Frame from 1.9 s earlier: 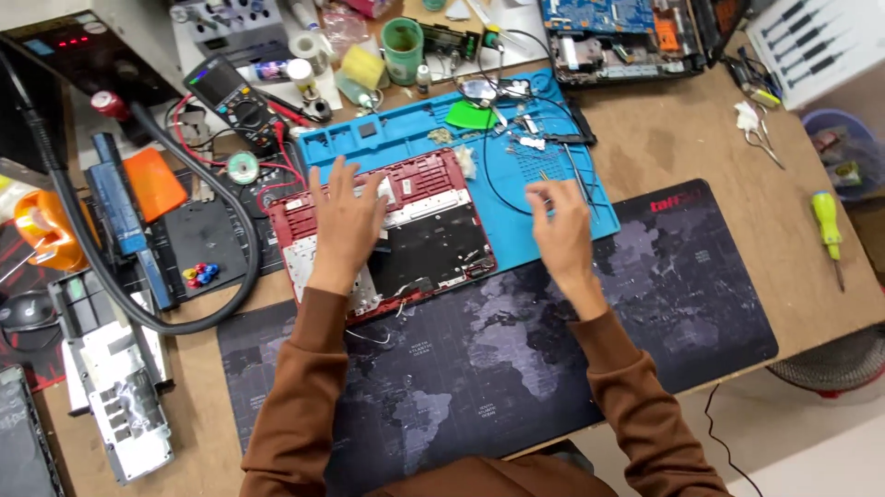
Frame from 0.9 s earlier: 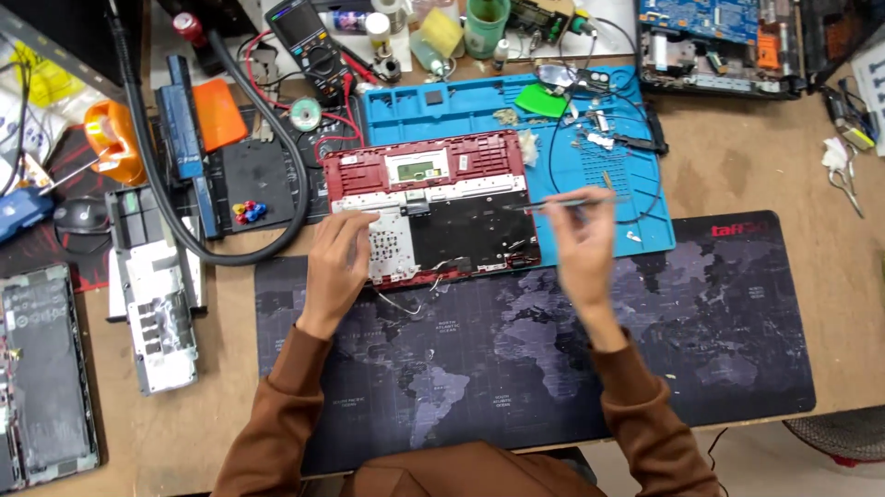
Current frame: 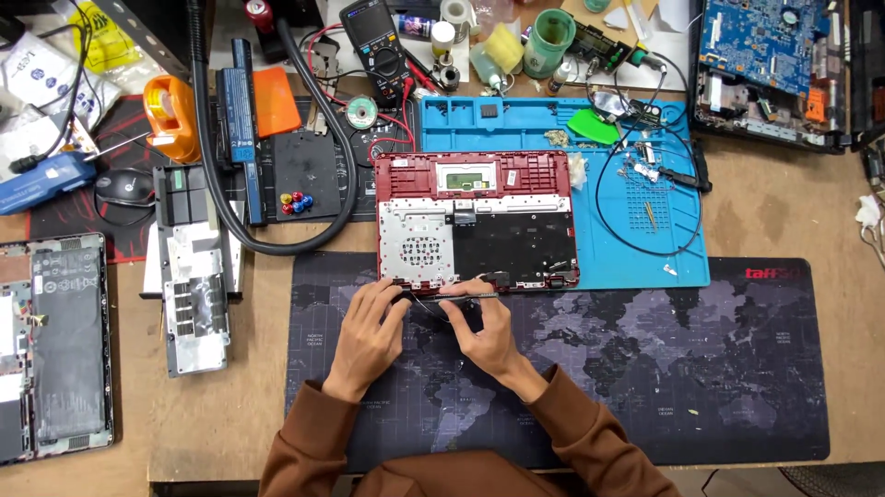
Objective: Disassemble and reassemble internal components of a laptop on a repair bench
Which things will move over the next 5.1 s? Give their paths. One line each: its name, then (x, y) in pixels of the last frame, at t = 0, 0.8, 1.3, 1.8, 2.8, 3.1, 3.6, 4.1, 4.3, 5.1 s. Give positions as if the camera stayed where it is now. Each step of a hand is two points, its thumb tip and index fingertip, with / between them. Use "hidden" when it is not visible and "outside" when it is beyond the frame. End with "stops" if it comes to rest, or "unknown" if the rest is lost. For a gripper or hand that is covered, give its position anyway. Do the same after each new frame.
metal tweezers: (459, 297) (462, 305) (468, 308) (518, 290) (506, 295) (507, 296) (501, 288) stops
left hand: (396, 306)/(408, 303) (403, 305)/(417, 296) (394, 305)/(417, 292) (392, 309)/(422, 296) (393, 308)/(423, 296) (391, 312)/(422, 296) (401, 306)/(429, 296) (413, 301)/(437, 292) (413, 301)/(442, 293) (415, 303)/(447, 294)
right hand: (443, 302)/(450, 294) (442, 303)/(444, 303) (444, 305)/(446, 303) (499, 290)/(512, 282) (487, 292)/(497, 292) stops

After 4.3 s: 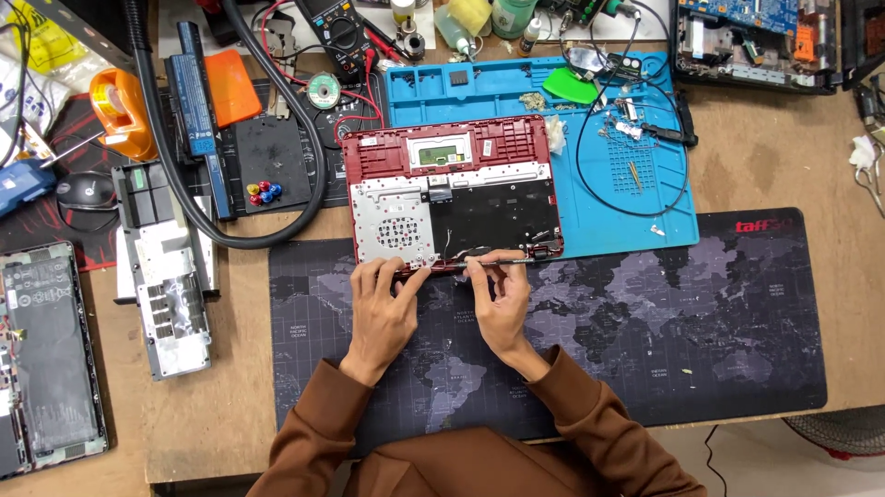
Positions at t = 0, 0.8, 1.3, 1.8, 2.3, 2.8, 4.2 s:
metal tweezers: (487, 262) (483, 268) (490, 265) (489, 267) (489, 268) (515, 258) (494, 261)
left hand: (397, 285)/(425, 274) (399, 287)/(431, 275) (406, 281)/(438, 271) (412, 279)/(439, 273) (426, 272)/(427, 251) (438, 250)/(431, 248) (435, 259)/(428, 255)
right hand: (472, 263)/(481, 262) (471, 266)/(478, 266) (481, 265)/(488, 265) (477, 268)/(483, 270) (475, 267)/(478, 272) (498, 259)/(507, 256) (477, 264)/(484, 261)

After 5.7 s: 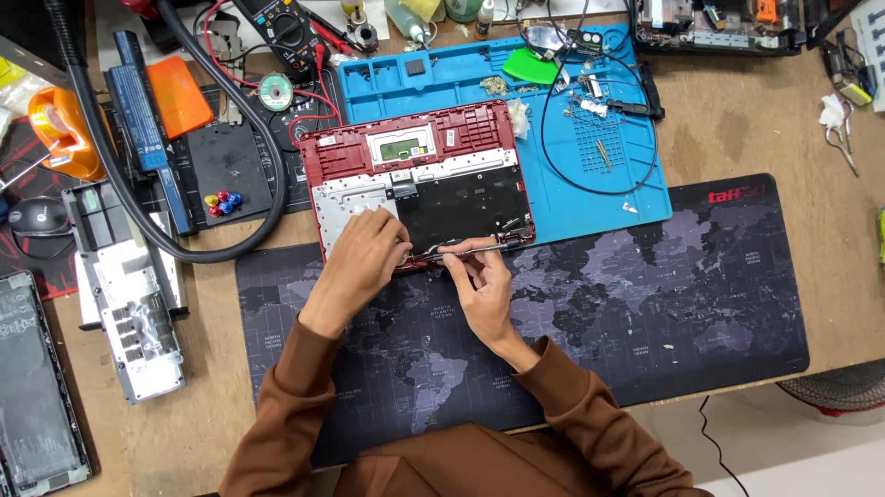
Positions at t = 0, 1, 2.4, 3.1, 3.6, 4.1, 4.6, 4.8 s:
metal tweezers: (467, 251) (538, 222) (518, 211) (587, 182) (581, 185) (589, 182) (556, 193) (548, 184)
left hand: (409, 246)/(403, 242) (496, 245)/(497, 235) (500, 251)/(498, 238) (498, 252)/(499, 231) (501, 256)/(501, 231) (493, 251)/(494, 234) (344, 231)/(344, 224) (339, 233)/(317, 216)
right hand: (450, 257)/(456, 251) (552, 227)/(536, 218) (521, 231)/(528, 228) (590, 196)/(592, 184) (591, 196)/(588, 189) (598, 197)/(593, 183) (528, 200)/(532, 193) (517, 193)/(523, 184)

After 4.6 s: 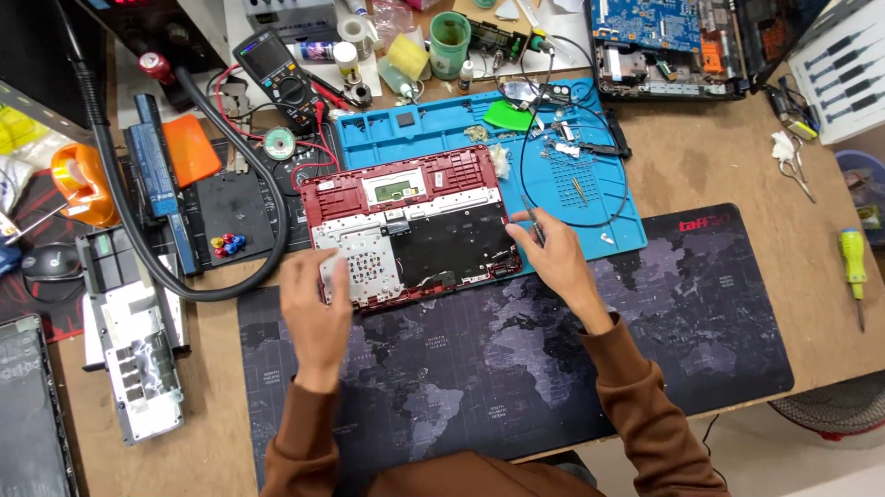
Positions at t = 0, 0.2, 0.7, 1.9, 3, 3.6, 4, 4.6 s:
red laptop keyboard top case: (409, 229) (409, 227) (406, 230) (677, 243) (727, 222) stops
metal tweezers: (534, 222) (526, 215) (530, 211) (758, 329) (765, 314) (629, 225) (591, 196) (586, 195)
left hand: (338, 262)/(338, 256) (334, 264)/(313, 250) (308, 254)/(319, 247) (615, 181)/(619, 164) (661, 177)/(650, 147) (609, 181)/(628, 162) (529, 175)/(553, 169) (476, 152)/(488, 159)
right hand: (509, 230)/(512, 224) (498, 224)/(503, 216) (502, 216)/(506, 212) (734, 318)/(732, 321) (753, 302)/(750, 322) (630, 238)/(628, 216) (597, 208)/(594, 197) (594, 177)/(594, 170)

